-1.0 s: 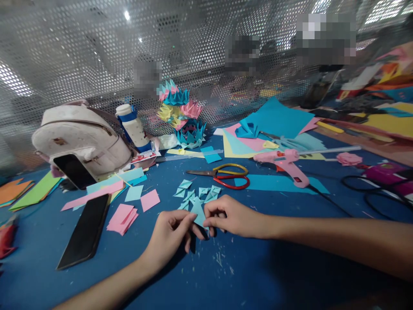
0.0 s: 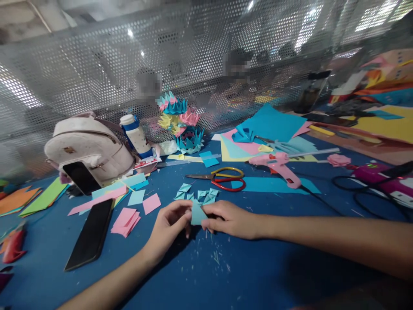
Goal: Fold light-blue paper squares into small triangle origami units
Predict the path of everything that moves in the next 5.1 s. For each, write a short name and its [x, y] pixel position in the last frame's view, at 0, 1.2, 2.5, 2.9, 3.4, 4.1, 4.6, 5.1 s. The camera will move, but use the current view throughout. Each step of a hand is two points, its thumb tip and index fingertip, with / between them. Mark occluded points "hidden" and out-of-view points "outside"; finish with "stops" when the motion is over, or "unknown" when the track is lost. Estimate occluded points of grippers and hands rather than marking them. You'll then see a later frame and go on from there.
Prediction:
light-blue origami paper: [198, 214] [209, 242] [221, 232] [221, 224] [217, 227] [216, 227] [212, 227] [212, 227]
left hand: [195, 211]/[197, 207] [199, 237]/[202, 241] [213, 225]/[210, 224] [207, 240]/[226, 232] [211, 256]/[218, 234] [209, 254]/[215, 238] [209, 249]/[213, 238] [201, 245]/[209, 233]
right hand: [200, 227]/[204, 230] [206, 243]/[204, 224] [218, 232]/[217, 232] [223, 227]/[227, 226] [216, 219]/[219, 218] [217, 219]/[216, 218] [219, 222]/[213, 226] [218, 224]/[213, 229]

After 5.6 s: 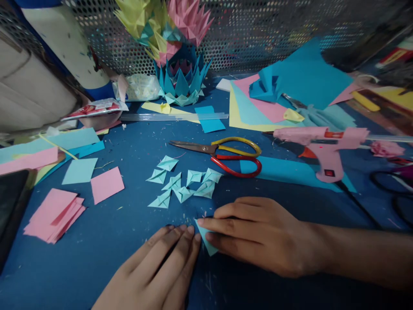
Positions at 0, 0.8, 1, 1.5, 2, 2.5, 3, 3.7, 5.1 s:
light-blue origami paper: [208, 238] [208, 237] [208, 237] [207, 236] [206, 239] [214, 241] [220, 247] outside [218, 256]
left hand: [185, 270]/[201, 242] [185, 268]/[202, 240] [186, 267]/[203, 240] [192, 270]/[212, 250] [187, 276]/[212, 251] [176, 282]/[214, 256] [213, 237]/[215, 236] unknown
right hand: [220, 242]/[209, 238] [220, 242]/[208, 238] [220, 245]/[209, 240] [220, 254]/[209, 239] [208, 242]/[193, 222] [255, 270]/[238, 245] [259, 259]/[248, 248] outside [242, 278]/[242, 292]

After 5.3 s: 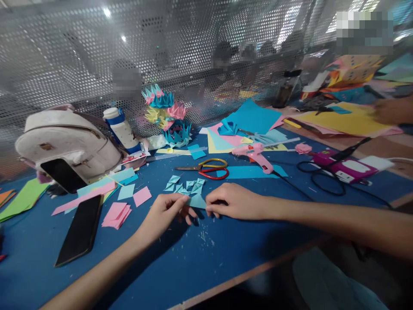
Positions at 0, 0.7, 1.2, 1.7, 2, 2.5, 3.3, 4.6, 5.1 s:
left hand: [192, 195]/[197, 216] [197, 199]/[198, 214] [197, 198]/[200, 211] [197, 198]/[196, 208] [200, 201]/[192, 212] [200, 199]/[189, 212] [200, 200]/[196, 207] [199, 202]/[198, 207] [201, 202]/[199, 200]
right hand: [207, 209]/[212, 218] [203, 207]/[209, 214] [202, 205]/[208, 210] [201, 206]/[203, 206] [199, 204]/[200, 204] [200, 200]/[206, 201] [201, 199]/[203, 200] [203, 204]/[203, 205] [203, 209]/[209, 210]

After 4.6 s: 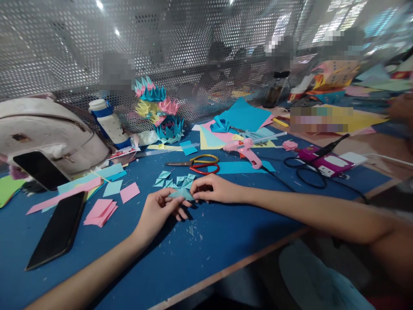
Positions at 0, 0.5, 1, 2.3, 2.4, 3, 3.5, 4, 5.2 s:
light-blue origami paper: [182, 194] [187, 202] [187, 210] [190, 211] [189, 211] [188, 213] [187, 211] [188, 212] [188, 215]
left hand: [188, 195]/[187, 200] [189, 195]/[188, 193] [188, 210]/[185, 206] [173, 222]/[187, 217] [174, 224]/[187, 218] [176, 226]/[185, 223] [174, 221]/[184, 220] [174, 224]/[187, 219] [174, 225]/[185, 221]
right hand: [192, 197]/[192, 199] [192, 203]/[198, 204] [191, 207]/[194, 206] [197, 207]/[192, 213] [197, 206]/[192, 213] [196, 208]/[194, 213] [196, 210]/[194, 213] [197, 211]/[195, 214] [207, 213]/[202, 212]

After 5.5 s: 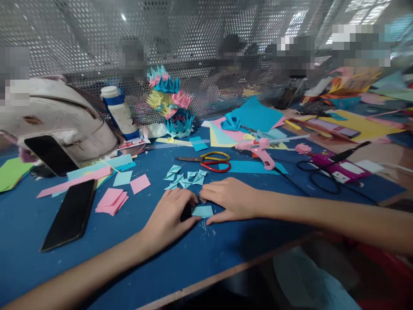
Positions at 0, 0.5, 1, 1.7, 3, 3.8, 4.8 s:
left hand: [197, 215]/[197, 207] [198, 204]/[193, 208] [194, 208]/[197, 212] [191, 216]/[201, 212] [194, 224]/[200, 224] [201, 234]/[208, 224] [200, 218]/[199, 210]
right hand: [206, 222]/[208, 203] [208, 208]/[215, 209] [209, 209]/[206, 210] [214, 210]/[206, 214] [209, 214]/[205, 212] [213, 215]/[209, 214] [206, 225]/[206, 208]

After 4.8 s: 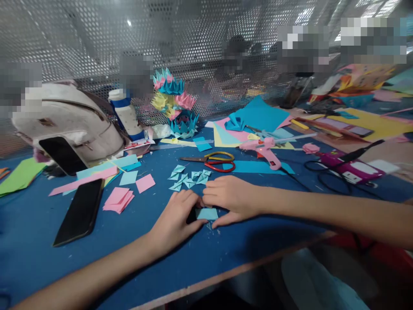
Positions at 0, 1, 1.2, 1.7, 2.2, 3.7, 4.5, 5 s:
light-blue origami paper: [207, 214] [206, 208] [209, 214] [211, 216] [210, 214] [211, 215] [213, 213] [218, 216]
left hand: [204, 216]/[202, 208] [199, 196]/[197, 187] [203, 204]/[203, 197] [199, 219]/[207, 214] [198, 217]/[206, 213] [198, 218]/[209, 212] [207, 202]/[203, 210] [210, 215]/[212, 212]
right hand: [210, 224]/[210, 207] [209, 204]/[221, 206] [208, 200]/[214, 205] [207, 205]/[213, 203] [214, 211]/[208, 208] [221, 214]/[229, 216] [212, 211]/[220, 205] [212, 206]/[218, 205]

